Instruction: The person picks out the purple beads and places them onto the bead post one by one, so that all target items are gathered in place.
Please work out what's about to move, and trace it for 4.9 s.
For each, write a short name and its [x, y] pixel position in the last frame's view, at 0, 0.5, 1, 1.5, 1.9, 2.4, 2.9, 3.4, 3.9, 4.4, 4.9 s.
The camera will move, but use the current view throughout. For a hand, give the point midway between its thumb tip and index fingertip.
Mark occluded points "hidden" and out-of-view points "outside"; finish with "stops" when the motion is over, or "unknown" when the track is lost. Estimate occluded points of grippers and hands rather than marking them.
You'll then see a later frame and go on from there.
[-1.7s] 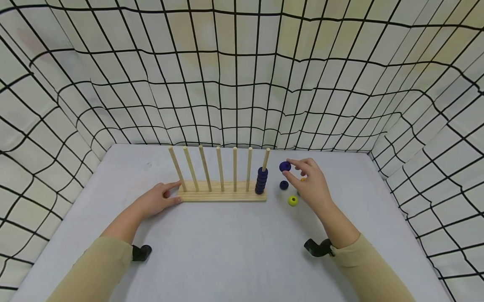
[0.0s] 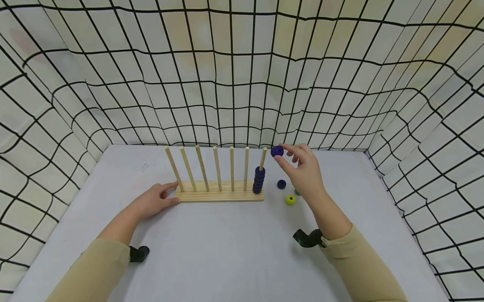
purple bead: [277, 151] [275, 148] [270, 146] [268, 147] [266, 147] [265, 148] [264, 149] [265, 150] [261, 167] stops
right hand: [268, 152] [265, 149] [261, 147] [258, 147] [256, 147] [254, 148] [254, 149] [255, 150] [256, 152] [259, 152] [266, 155]

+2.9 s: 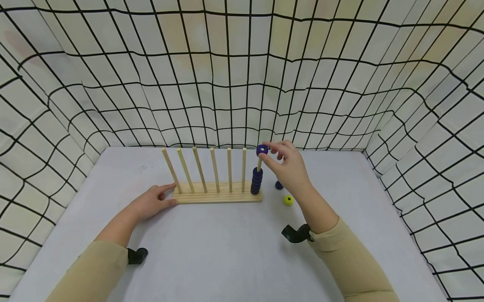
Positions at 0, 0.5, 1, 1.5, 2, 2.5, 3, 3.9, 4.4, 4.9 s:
purple bead: [262, 150] [262, 150] [259, 167] stops
right hand: [252, 150] [252, 151] [253, 152] [256, 153] [263, 156] [271, 164] [275, 169] [272, 181] [270, 184] [269, 184]

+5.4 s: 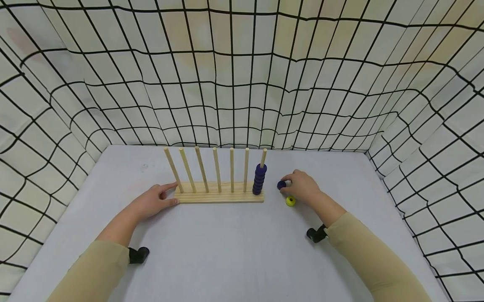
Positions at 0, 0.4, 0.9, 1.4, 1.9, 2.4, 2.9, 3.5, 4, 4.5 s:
purple bead: [281, 185] [281, 182] [281, 178] [282, 176] [283, 174] [281, 171] [281, 167] [280, 161] [277, 156] [274, 150]
right hand: [272, 186] [271, 183] [271, 179] [273, 177] [273, 175] [271, 172] [270, 168] [269, 162] [267, 157] [264, 150]

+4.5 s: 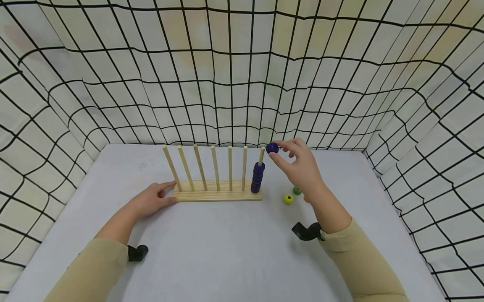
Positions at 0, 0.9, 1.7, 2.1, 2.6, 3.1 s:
purple bead: [272, 148] [266, 146] [263, 148] [262, 149] [263, 149] [260, 161]
right hand: [262, 149] [256, 147] [252, 148] stops

